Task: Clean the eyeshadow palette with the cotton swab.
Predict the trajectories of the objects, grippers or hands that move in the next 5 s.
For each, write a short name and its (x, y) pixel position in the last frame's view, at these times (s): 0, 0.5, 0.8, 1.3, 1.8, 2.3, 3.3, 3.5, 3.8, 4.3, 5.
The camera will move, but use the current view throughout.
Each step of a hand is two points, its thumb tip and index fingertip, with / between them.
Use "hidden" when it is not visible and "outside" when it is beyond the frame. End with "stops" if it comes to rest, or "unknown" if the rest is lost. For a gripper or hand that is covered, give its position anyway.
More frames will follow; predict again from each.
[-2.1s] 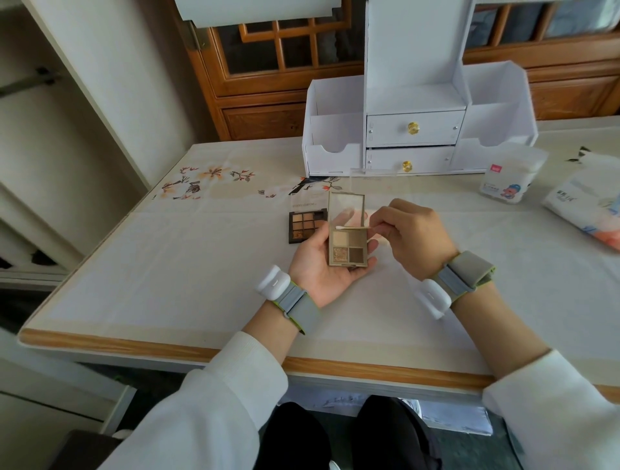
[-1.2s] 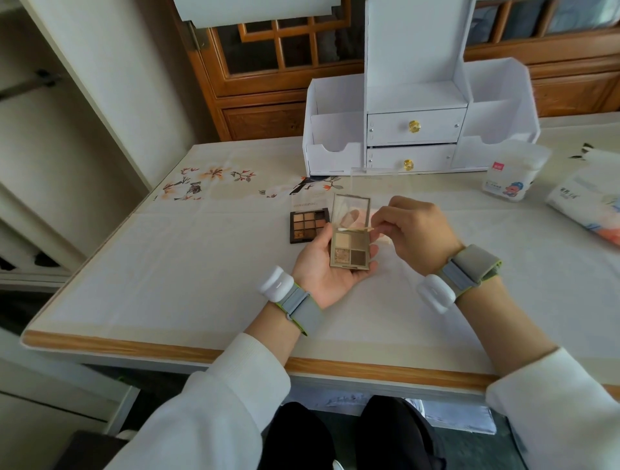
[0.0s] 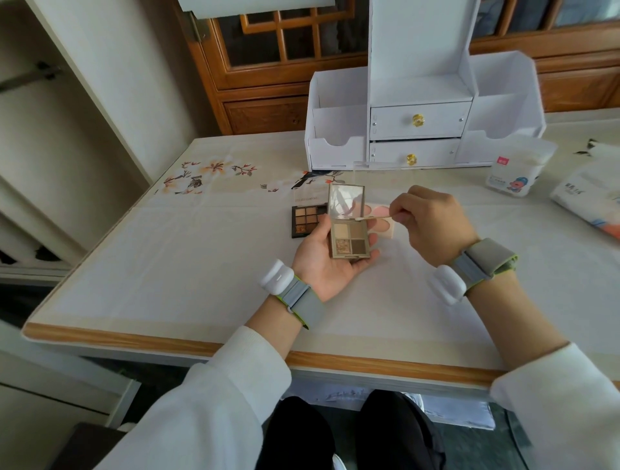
beige four-color eyeshadow palette: (348, 222) (346, 221) (346, 222) (345, 223) (344, 223) (346, 222) (340, 220) (338, 220) (341, 220) (338, 219) (333, 218)
cotton swab: (374, 217) (376, 213) (377, 212) (373, 224) (375, 224) (375, 220) (372, 234) (371, 231) (373, 227) (370, 238) (375, 220)
left hand: (330, 214)/(367, 215) (328, 213)/(360, 208) (324, 216)/(355, 208) (325, 216)/(354, 210) (327, 216)/(355, 210) (328, 215)/(356, 209) (333, 210)/(356, 208) (322, 214)/(348, 207) (319, 214)/(349, 208) (321, 214)/(349, 210) (316, 211)/(344, 207)
right hand: (405, 209)/(398, 216) (399, 211)/(391, 214) (390, 214)/(390, 217) (391, 218)/(383, 221) (393, 219)/(384, 223) (392, 214)/(385, 222) (392, 227)/(379, 234) (391, 226)/(380, 234) (391, 224)/(382, 230) (388, 236)/(377, 242) (396, 219)/(385, 224)

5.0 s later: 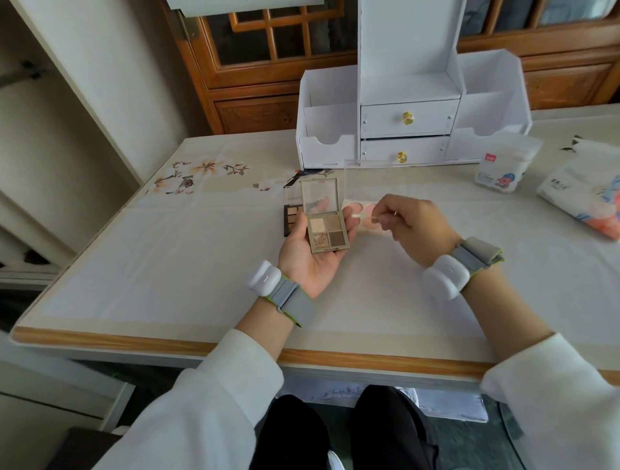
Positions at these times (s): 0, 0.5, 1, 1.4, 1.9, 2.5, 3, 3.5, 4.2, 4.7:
beige four-color eyeshadow palette: (325, 216) (337, 218) (338, 218) (339, 218) (337, 218) (331, 217) (331, 217) (334, 216) (343, 219) (329, 217)
cotton swab: (366, 217) (355, 216) (354, 223) (354, 221) (354, 225) (351, 237) (351, 233) (352, 229) (363, 215) (362, 213)
left hand: (308, 209)/(335, 205) (315, 211)/(346, 208) (315, 212)/(346, 207) (317, 212)/(348, 206) (316, 214)/(348, 209) (313, 212)/(340, 206) (312, 212)/(341, 206) (316, 210)/(347, 206) (317, 214)/(350, 209) (315, 213)/(337, 205)
right hand: (386, 216)/(376, 221) (380, 214)/(371, 215) (379, 217)/(370, 220) (378, 216)/(367, 217) (379, 217)/(366, 221) (369, 228)/(360, 232) (372, 225)/(361, 226) (376, 220)/(364, 223) (382, 210)/(373, 212) (380, 214)/(375, 214)

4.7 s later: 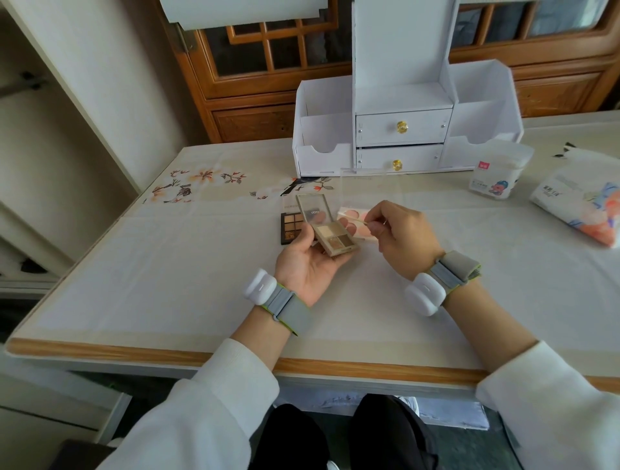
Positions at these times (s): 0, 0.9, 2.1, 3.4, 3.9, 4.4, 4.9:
beige four-color eyeshadow palette: (325, 226) (338, 225) (361, 239) (355, 236) stops
cotton swab: (357, 221) (363, 216) (384, 215) (384, 228) (383, 238) (382, 230) (396, 217)
left hand: (311, 222)/(333, 214) (349, 239)/(336, 205) (370, 262)/(369, 228) (363, 263)/(362, 222) stops
right hand: (375, 222)/(371, 222) (388, 217)/(380, 215) (400, 214)/(401, 214) (408, 225)/(401, 227) (406, 231)/(399, 234) (407, 226)/(400, 228) (419, 217)/(413, 218)

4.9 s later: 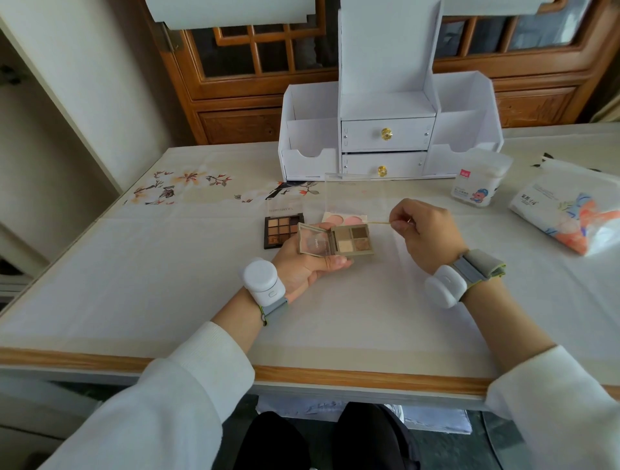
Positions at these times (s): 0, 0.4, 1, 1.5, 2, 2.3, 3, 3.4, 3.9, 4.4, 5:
beige four-color eyeshadow palette: (335, 240) (333, 239) (329, 238) (328, 236) (328, 236) (330, 237) (326, 235) (335, 240) (345, 246) (326, 226) (327, 234)
cotton swab: (379, 223) (375, 231) (374, 227) (375, 228) (375, 227) (376, 227) (375, 231) (375, 220) (369, 216) (365, 220) (355, 229)
left hand: (343, 266)/(343, 228) (341, 263)/(339, 229) (340, 261)/(339, 229) (340, 260)/(340, 225) (339, 260)/(339, 226) (340, 261)/(340, 225) (340, 258)/(339, 224) (343, 265)/(346, 228) (351, 268)/(352, 230) (310, 204)/(335, 218) (303, 214)/(350, 233)
right hand: (401, 223)/(396, 224) (400, 228)/(393, 229) (403, 228)/(392, 231) (402, 232)/(390, 233) (400, 228)/(388, 230) (403, 227)/(392, 229) (400, 229)/(391, 231) (395, 221)/(388, 227) (388, 220)/(383, 230) (384, 226)/(380, 228) (375, 229)/(371, 233)

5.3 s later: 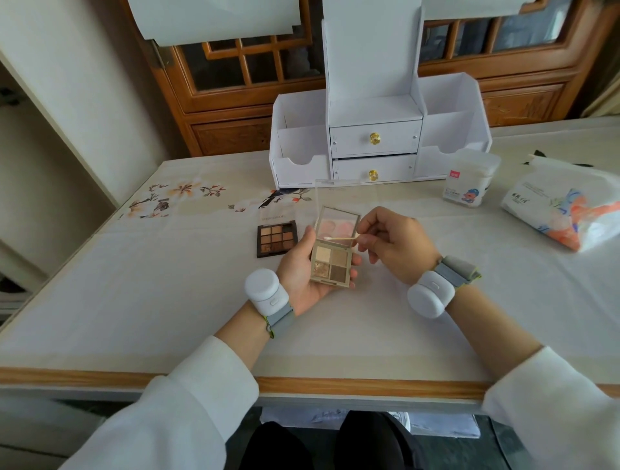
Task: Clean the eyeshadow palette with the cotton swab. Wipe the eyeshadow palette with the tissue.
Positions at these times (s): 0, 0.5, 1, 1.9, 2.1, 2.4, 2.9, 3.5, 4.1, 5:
beige four-color eyeshadow palette: (333, 247) (343, 252) (371, 263) (389, 284) stops
cotton swab: (343, 238) (385, 222) (425, 239) (441, 247) stops
white tissue: hidden hidden hidden hidden hidden hidden hidden (617, 123) (553, 111) (395, 203)
left hand: (313, 226)/(357, 247) (323, 226)/(357, 250) (346, 230)/(387, 266) (352, 237)/(378, 280) (349, 235)/(364, 272) (363, 235)/(370, 245) (543, 196)/(556, 195) (591, 178)/(576, 173) (535, 156)/(460, 117) (371, 182)/(385, 172)
right hand: (362, 236)/(361, 234) (410, 221)/(400, 222) (440, 222)/(436, 224) (417, 253)/(411, 260) (421, 257)/(415, 265) (430, 240)/(431, 248) (574, 171)/(609, 154) outside outside/(599, 54) (407, 181)/(399, 161)

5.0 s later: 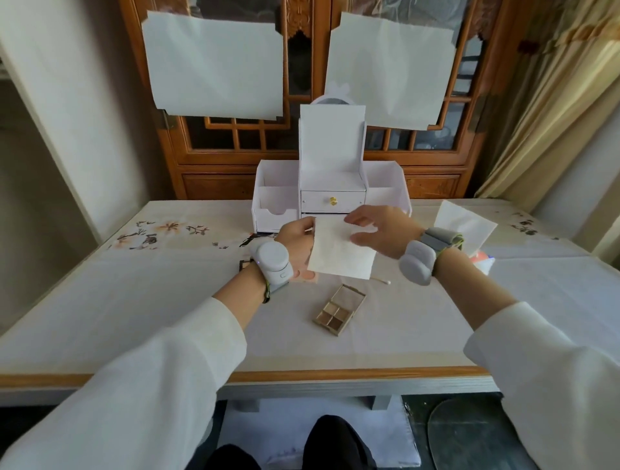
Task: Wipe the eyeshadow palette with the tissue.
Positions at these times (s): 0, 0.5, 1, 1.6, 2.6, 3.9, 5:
white tissue: (343, 247) (336, 263) (330, 228) (342, 235) (336, 241) (341, 254) (351, 290)
left hand: (328, 233)/(337, 228) (332, 243)/(329, 245) (313, 223)/(313, 225) (327, 244)/(326, 238) (323, 251)/(324, 240) (320, 252)/(329, 249) (337, 331)/(319, 308)
right hand: (350, 234)/(346, 221) (341, 246)/(340, 236) (328, 229)/(332, 242) (350, 235)/(352, 225) (340, 237)/(341, 217) (360, 249)/(343, 249) (350, 291)/(347, 276)

